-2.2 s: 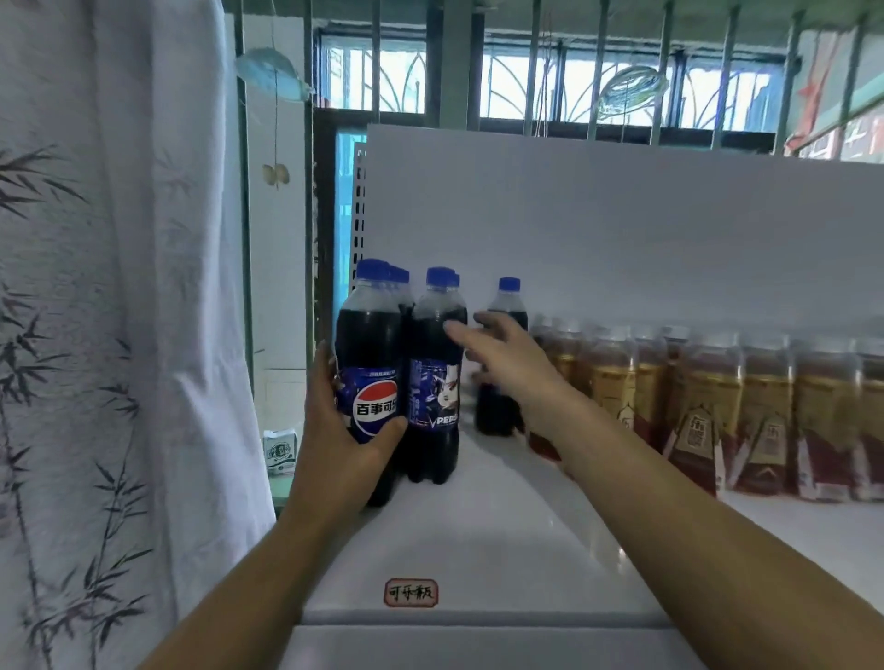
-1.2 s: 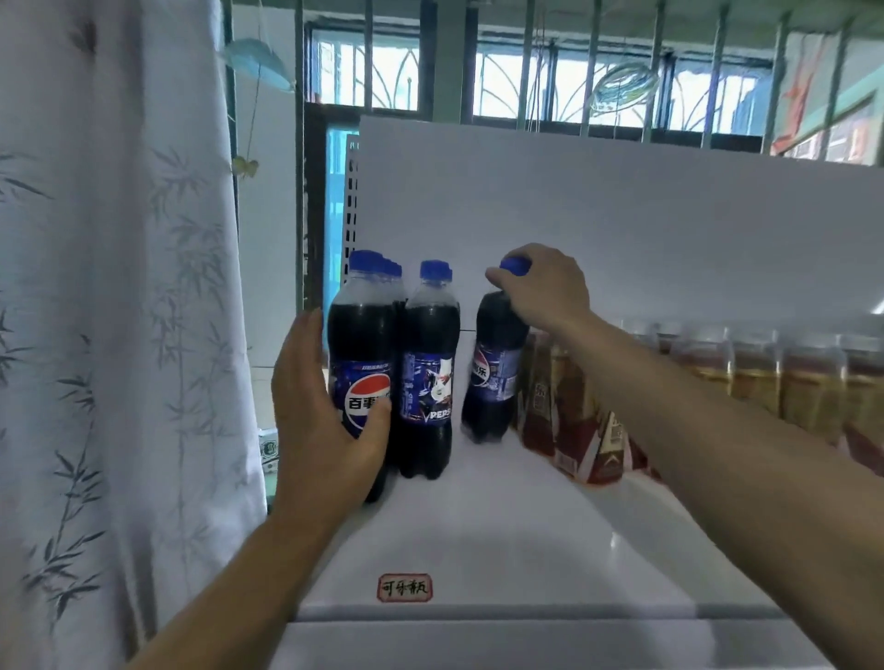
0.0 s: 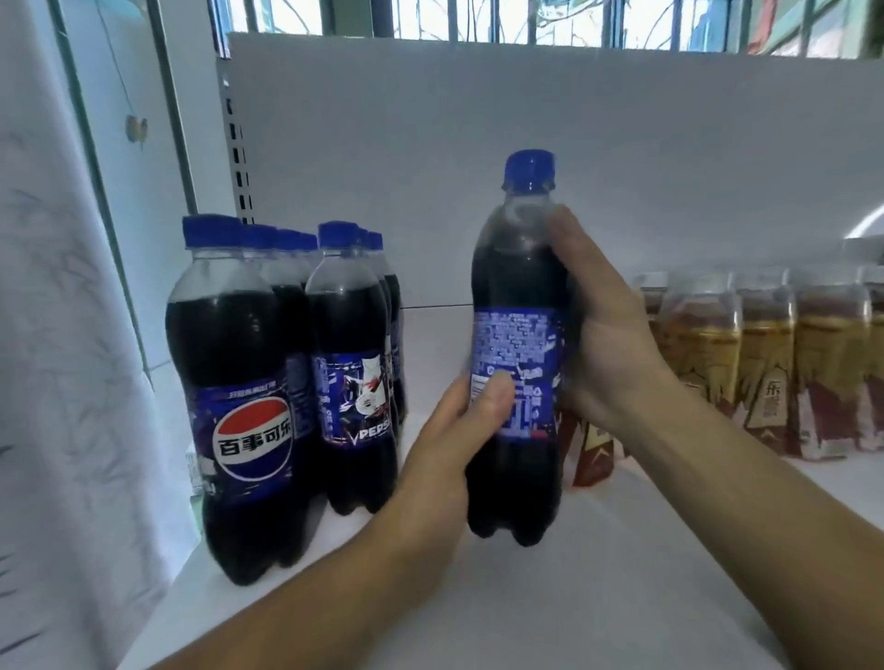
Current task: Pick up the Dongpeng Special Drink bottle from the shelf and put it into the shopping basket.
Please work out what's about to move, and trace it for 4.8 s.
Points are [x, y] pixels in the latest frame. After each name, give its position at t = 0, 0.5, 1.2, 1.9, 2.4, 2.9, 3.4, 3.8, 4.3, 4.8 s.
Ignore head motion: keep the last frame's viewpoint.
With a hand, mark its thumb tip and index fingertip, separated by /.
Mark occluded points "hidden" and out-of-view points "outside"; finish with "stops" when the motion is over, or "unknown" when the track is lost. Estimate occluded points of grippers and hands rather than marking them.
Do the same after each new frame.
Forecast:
Pepsi bottle with blue cap: [519, 352] [492, 343] [509, 347] [497, 378] [491, 371] [502, 350] [496, 356] [565, 285] [492, 323] [481, 353]
left hand: [533, 384]/[535, 377] [449, 352]/[532, 386] [470, 348]/[526, 372] [457, 359]/[520, 429] [437, 343]/[536, 405] [445, 343]/[529, 383] [467, 346]/[568, 410] [454, 313]/[573, 367] [521, 419]/[491, 334] [502, 418]/[434, 259]
right hand: [537, 224]/[502, 227] [494, 249]/[500, 226] [500, 259]/[510, 220] [488, 275]/[473, 260] [489, 258]/[478, 260] [483, 273]/[507, 220] [500, 255]/[471, 276] [544, 204]/[494, 248] [462, 377]/[489, 186] [470, 324]/[475, 239]

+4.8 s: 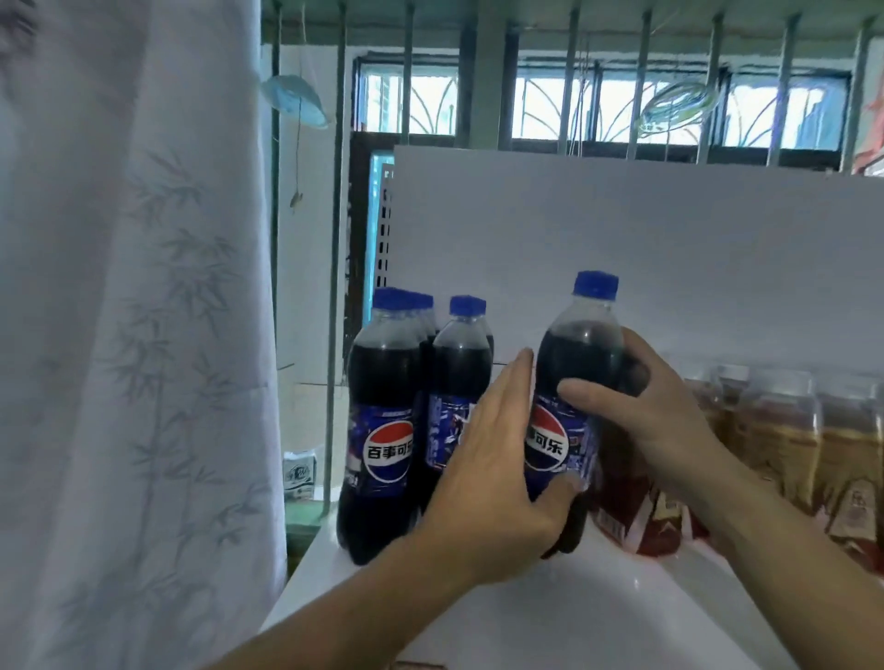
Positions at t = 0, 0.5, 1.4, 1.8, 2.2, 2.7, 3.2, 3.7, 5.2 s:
Pepsi bottle with blue cap: [572, 414] [524, 445] [453, 431] stops
gold and red Dongpeng drink bottle: [642, 472] [642, 472] [642, 472] [642, 472] [655, 454] [693, 458] [714, 433] [718, 432] [704, 458]
left hand: [583, 469]/[544, 339] [416, 475]/[358, 382] [396, 495]/[365, 402] [463, 476]/[452, 390] [678, 470]/[628, 408] [706, 520]/[663, 448] [711, 459]/[691, 443] [662, 420]/[698, 428] [685, 434]/[726, 469]
right hand: [568, 392]/[576, 327] [504, 445]/[515, 379] [430, 474]/[468, 414] [549, 386]/[566, 346] [623, 368]/[634, 348] [703, 370]/[693, 336] [731, 365]/[667, 371] [730, 368]/[706, 347] [702, 378]/[672, 354]

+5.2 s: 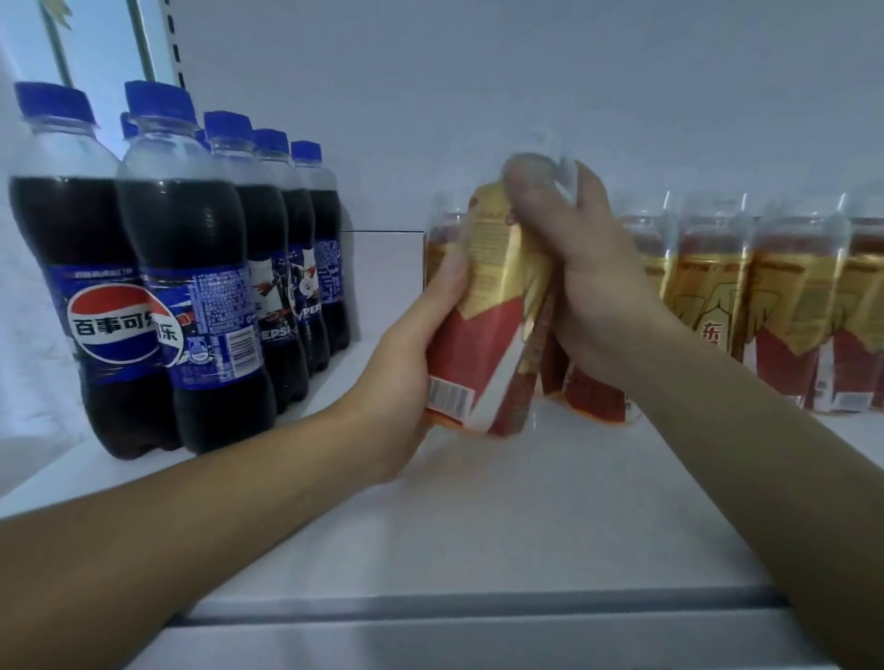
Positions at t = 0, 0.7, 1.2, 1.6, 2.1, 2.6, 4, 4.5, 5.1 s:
gold and red Dongpeng drink bottle: [499, 290] [506, 284] [507, 297] [498, 293] [520, 264] [511, 260] [392, 274] [393, 271] [414, 245]
gold and red Dongpeng drink bottle: [554, 338] [554, 338] [554, 338] [554, 338] hidden hidden [462, 291] [462, 288] [451, 289]
left hand: [466, 259]/[534, 304] [446, 253]/[521, 284] [457, 256]/[530, 291] [442, 259]/[525, 293] [460, 257]/[544, 310] [555, 342]/[541, 311] [422, 309]/[363, 266] [422, 312]/[355, 272] [481, 324]/[439, 273]
right hand: [496, 184]/[512, 178] [498, 183]/[514, 174] [487, 192]/[502, 192] [473, 210]/[519, 180] [547, 158]/[485, 217] [519, 192]/[488, 169] [435, 214]/[443, 182] [424, 203]/[442, 178] [436, 220]/[445, 159]

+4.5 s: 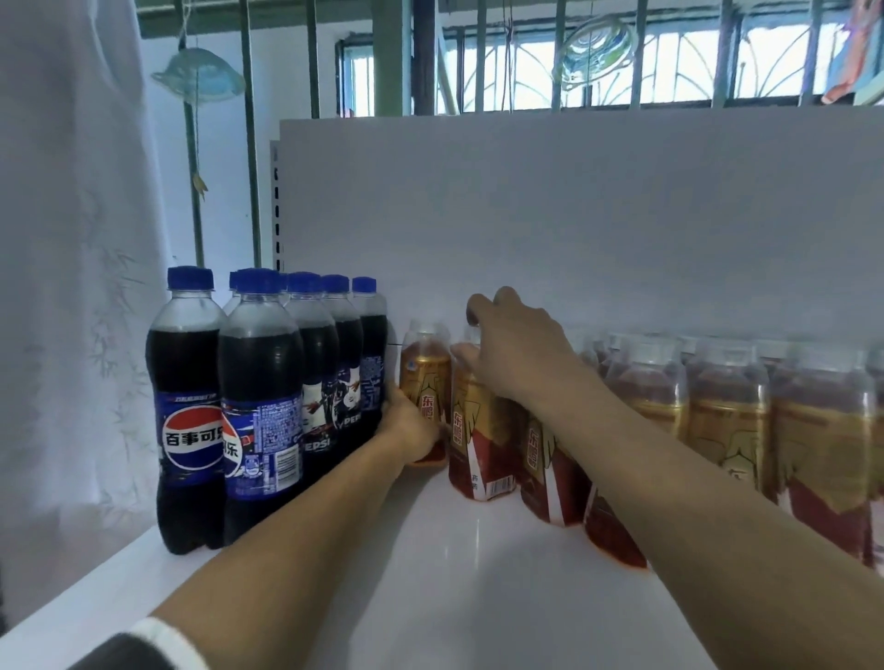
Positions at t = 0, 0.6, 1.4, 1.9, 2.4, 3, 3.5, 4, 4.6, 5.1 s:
gold and red Dongpeng drink bottle: [483, 414] [469, 418] [498, 411] [512, 400] [509, 400] [493, 392] [499, 403] [509, 398] [490, 399] [517, 383]
left hand: [451, 424]/[395, 381] [499, 451]/[464, 399] [516, 488]/[495, 411] [530, 453]/[508, 410] [506, 432]/[515, 409] [457, 384]/[536, 431] [463, 398]/[527, 430] [472, 366]/[516, 405] [482, 416]/[518, 426] unknown
right hand: [453, 338]/[472, 314] [457, 363]/[469, 310] [467, 351]/[499, 327] [478, 352]/[515, 304] [492, 335]/[519, 307] [512, 320]/[484, 330] [501, 324]/[499, 320] [500, 325]/[525, 312] [475, 336]/[522, 304] [526, 306]/[482, 342]

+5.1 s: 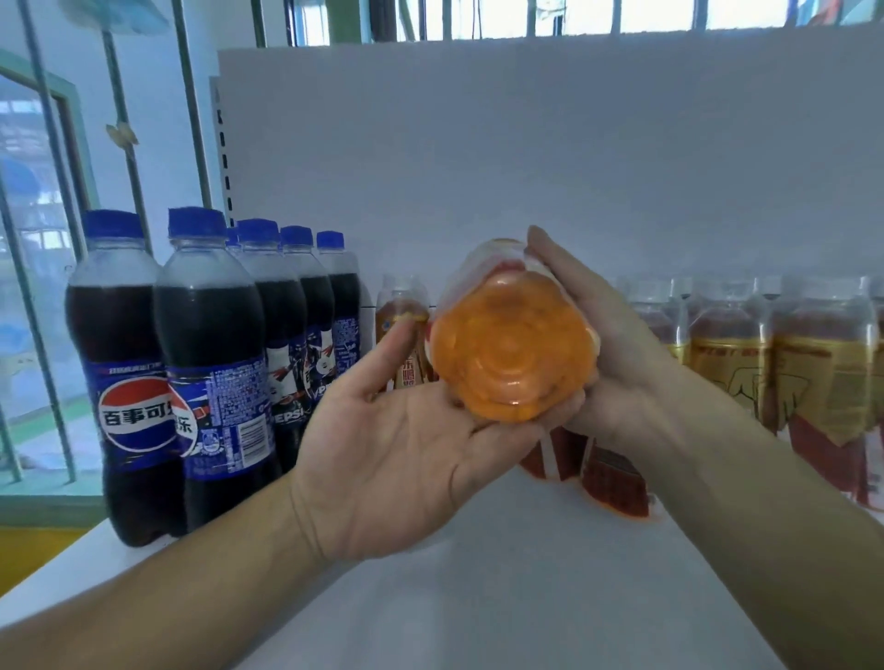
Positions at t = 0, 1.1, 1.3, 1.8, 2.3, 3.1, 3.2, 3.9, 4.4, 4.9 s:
gold and red Dongpeng drink bottle: [508, 329] [437, 373] [402, 382] [392, 369] [390, 370] [383, 359] stops
gold and red Dongpeng drink bottle: [458, 339] [458, 339] [458, 339] [458, 339] [444, 352] [439, 361] [431, 363] [458, 426] [522, 436] [536, 456]
right hand: [517, 238]/[468, 286] [415, 360]/[435, 293] [431, 367]/[442, 296] [444, 342]/[437, 306] [436, 303]/[440, 281] [428, 287]/[436, 270] [428, 265]/[436, 251] [457, 321]/[464, 270] [464, 310]/[486, 293] [473, 307]/[484, 279]

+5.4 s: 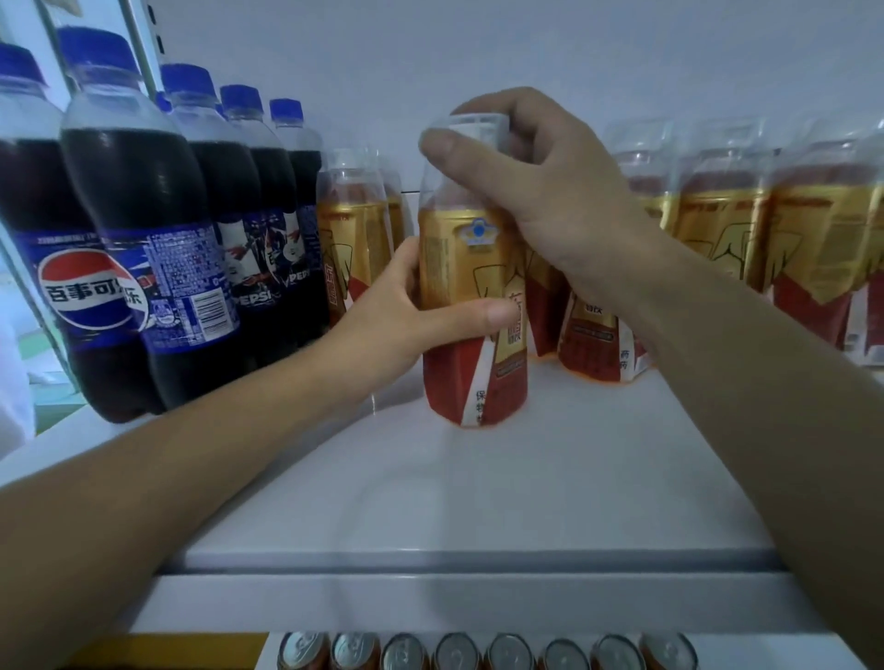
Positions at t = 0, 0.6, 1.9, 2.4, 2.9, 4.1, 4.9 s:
gold and red Dongpeng drink bottle: [472, 276] [466, 277] [434, 226] [494, 231] [458, 238] [347, 270] [321, 273]
left hand: [516, 326]/[478, 249] [486, 313]/[482, 267] [471, 326]/[438, 222] [406, 184]/[543, 274] [386, 165]/[502, 254] [364, 369]/[352, 265] [350, 364]/[298, 277]
right hand: [434, 143]/[452, 132] [440, 145]/[444, 121] [373, 236]/[396, 105] unknown

